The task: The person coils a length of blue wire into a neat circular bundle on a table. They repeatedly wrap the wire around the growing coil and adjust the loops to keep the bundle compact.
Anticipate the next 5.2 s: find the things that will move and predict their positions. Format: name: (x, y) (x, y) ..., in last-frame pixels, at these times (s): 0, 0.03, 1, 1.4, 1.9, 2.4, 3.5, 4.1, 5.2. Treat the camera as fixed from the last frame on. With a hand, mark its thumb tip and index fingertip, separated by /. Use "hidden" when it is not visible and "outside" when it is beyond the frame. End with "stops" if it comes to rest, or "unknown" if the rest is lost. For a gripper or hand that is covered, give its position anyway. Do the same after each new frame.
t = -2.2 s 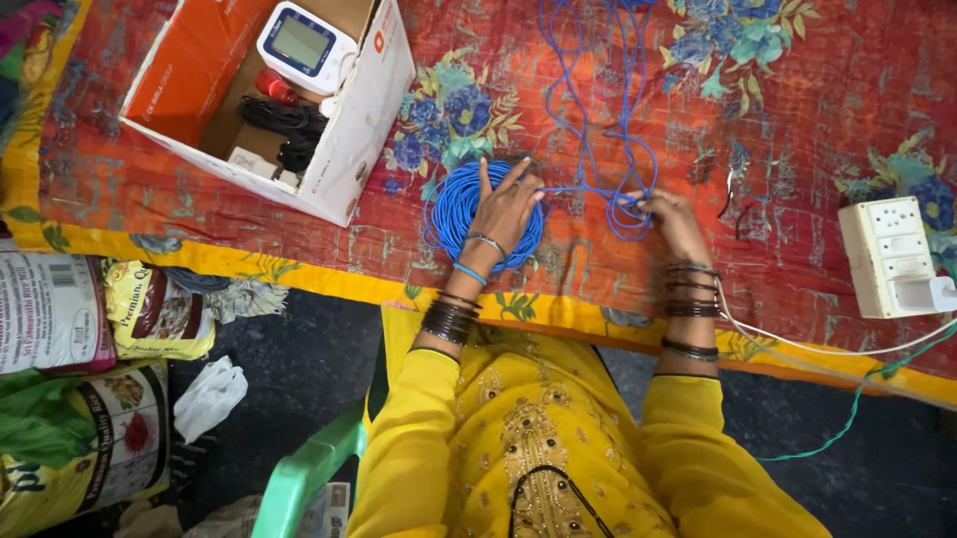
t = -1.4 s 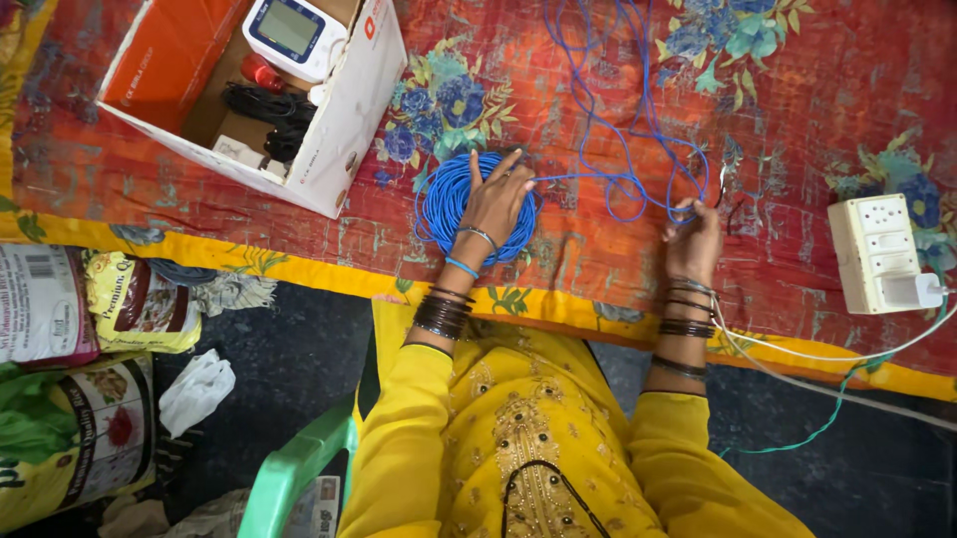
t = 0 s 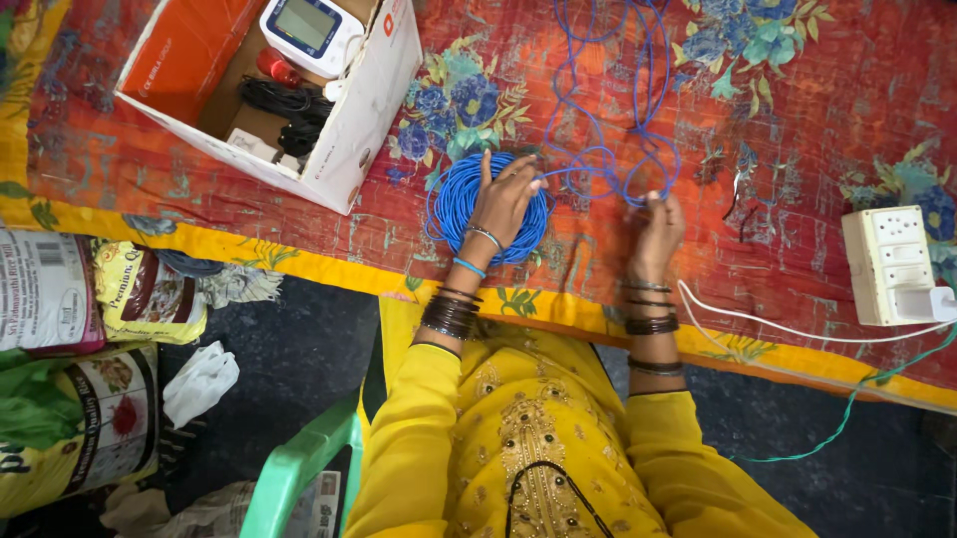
left hand: (535, 182)/(538, 180) (534, 182)/(538, 181) (494, 158)/(506, 174) (444, 152)/(461, 163) (452, 153)/(468, 152) (445, 155)/(458, 164) (434, 157)/(443, 187) (415, 181)/(413, 209) (446, 193)/(423, 166)
right hand: (655, 192)/(647, 198) (661, 192)/(652, 198) (667, 196)/(648, 199) (776, 204)/(768, 195) (590, 156)/(601, 132) (658, 149)/(658, 156) (519, 166)/(528, 133) (491, 225)/(496, 222) (618, 188)/(613, 190)

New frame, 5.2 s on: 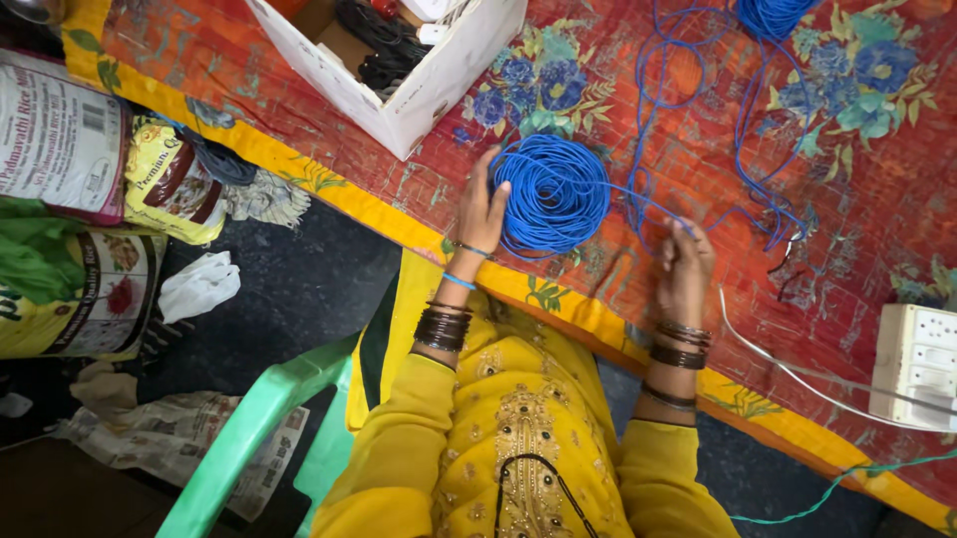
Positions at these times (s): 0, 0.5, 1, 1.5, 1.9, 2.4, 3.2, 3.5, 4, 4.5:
large coil of blue wire: (550, 193) (550, 193) (555, 190) (558, 192) (564, 192) (564, 199) (537, 200) (542, 194) (547, 208) (550, 215)
left hand: (505, 180)/(490, 146) (475, 156)/(470, 147) (504, 139)/(512, 134) (568, 189)/(556, 122) (563, 170)/(548, 118) (538, 188)/(511, 157) (563, 180)/(604, 148) (562, 184)/(578, 148) (532, 178)/(515, 145) (533, 200)/(514, 141)
right hand: (674, 225)/(668, 226) (661, 229)/(636, 240) (695, 218)/(672, 219) (739, 207)/(718, 209) (720, 236)/(712, 248) (577, 261)/(600, 247) (576, 218)/(582, 194) (576, 203)/(575, 177) (593, 193)/(612, 180) (567, 218)/(585, 161)

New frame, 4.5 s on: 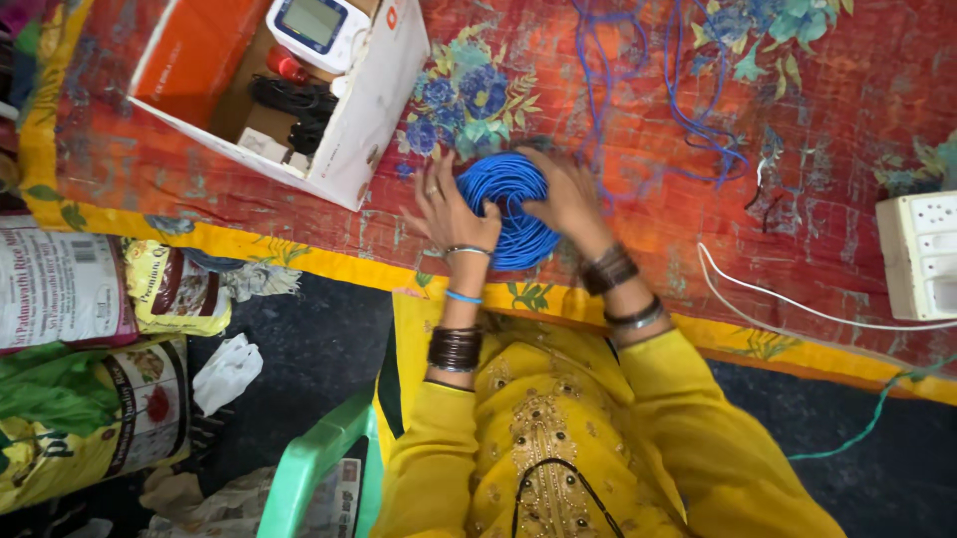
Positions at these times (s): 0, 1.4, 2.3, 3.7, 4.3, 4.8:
large coil of blue wire: (508, 209) (529, 220) stops
left hand: (489, 200)/(451, 152) (517, 203)/(525, 154) (510, 199)/(517, 154) stops
right hand: (527, 207)/(526, 148) (603, 179)/(612, 156) (572, 196)/(573, 187) (565, 179)/(564, 152) (527, 148)/(547, 89) (557, 139)/(579, 118)

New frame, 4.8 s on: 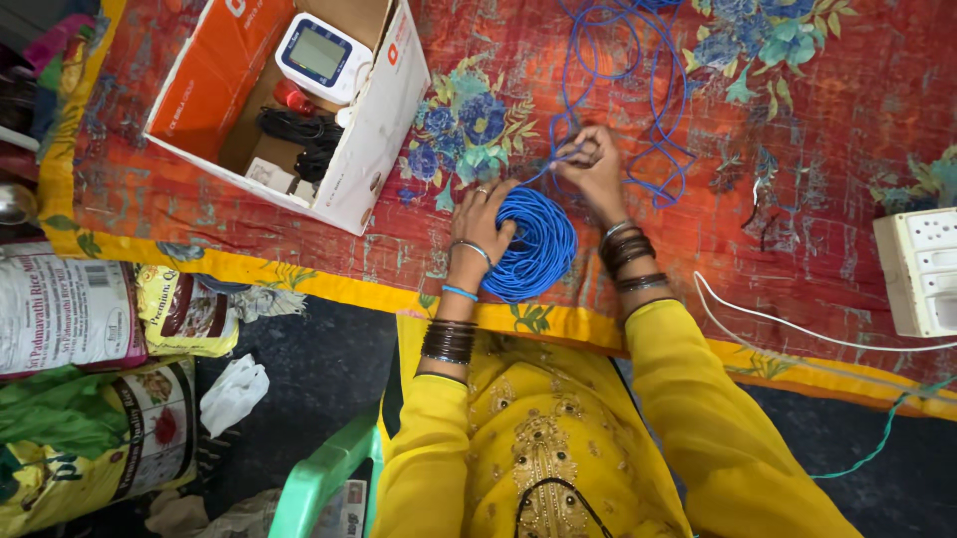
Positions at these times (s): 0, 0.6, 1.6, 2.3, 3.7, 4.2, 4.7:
right hand: (556, 162)/(577, 142) (592, 142)/(598, 136) (554, 120)/(566, 129) (665, 60)/(659, 64) (776, 161)/(784, 159) (614, 162)/(624, 142) (579, 199)/(591, 206)

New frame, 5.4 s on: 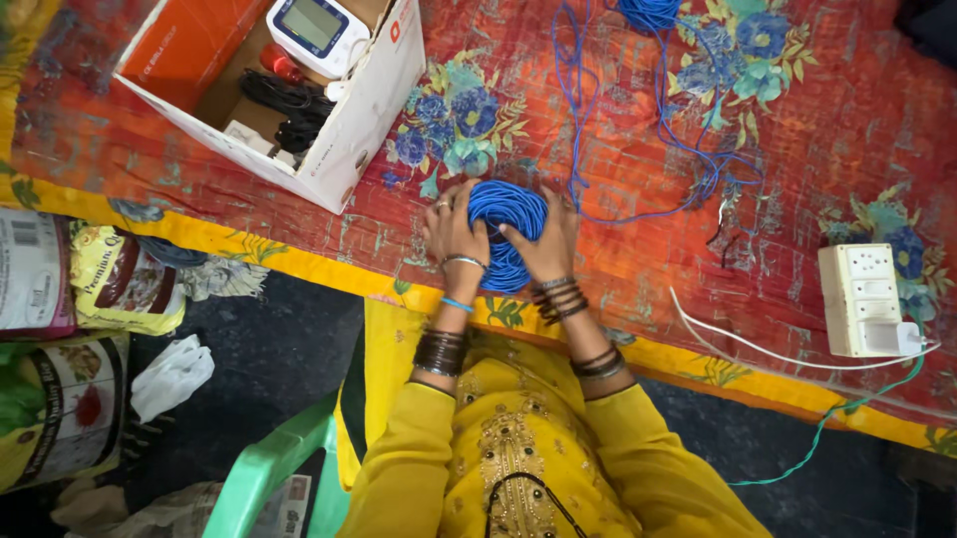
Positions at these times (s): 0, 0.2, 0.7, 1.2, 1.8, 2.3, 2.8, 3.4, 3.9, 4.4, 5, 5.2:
large coil of blue wire: (501, 235) (499, 237) (493, 238) (480, 232) (494, 243) (491, 240) stops
left hand: (478, 224)/(470, 181) (483, 228)/(460, 184) (469, 175)/(485, 137) (508, 163)/(500, 139) (528, 189)/(525, 185) (507, 161)/(508, 153) (486, 150)/(484, 141) (497, 160)/(494, 140) (506, 173)/(506, 155) (506, 157)/(501, 135) (499, 141)/(495, 147) (497, 148)/(499, 158)
right hand: (504, 229)/(545, 190) (506, 231)/(529, 188) (492, 219)/(479, 178) (496, 206)/(508, 165) (545, 191)/(549, 181) (545, 191)/(541, 179) (708, 208)/(706, 200) (588, 179)/(590, 159) (530, 146)/(511, 142) (522, 147)/(513, 148) (500, 176)/(506, 178) (487, 191)/(496, 189)

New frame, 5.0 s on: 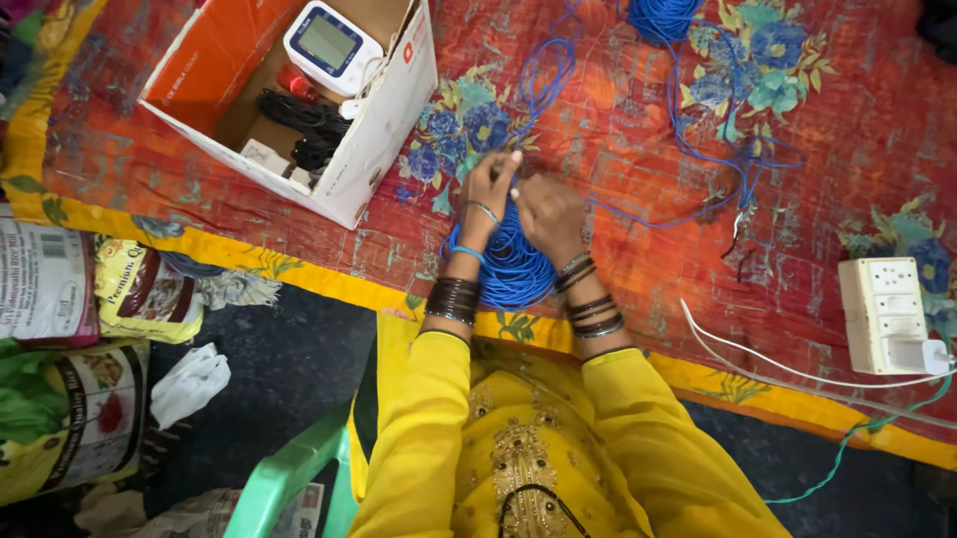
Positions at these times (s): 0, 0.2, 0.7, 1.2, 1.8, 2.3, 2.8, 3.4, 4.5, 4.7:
left hand: (516, 160)/(512, 164) (514, 166)/(515, 175) (513, 164)/(522, 163) (509, 161)/(511, 171) (496, 158)/(503, 166) (485, 157)/(492, 163) (481, 156)/(490, 160) (506, 181)/(509, 185) (500, 166)/(500, 168) (493, 160)/(496, 164)
right hand: (517, 195)/(524, 197) (504, 210)/(513, 207) (553, 170)/(529, 199) (578, 168)/(548, 182) (593, 187)/(584, 170) (618, 178)/(622, 169) (605, 181)/(577, 159) (600, 126)/(565, 114) (575, 131)/(577, 113) (603, 145)/(587, 142)

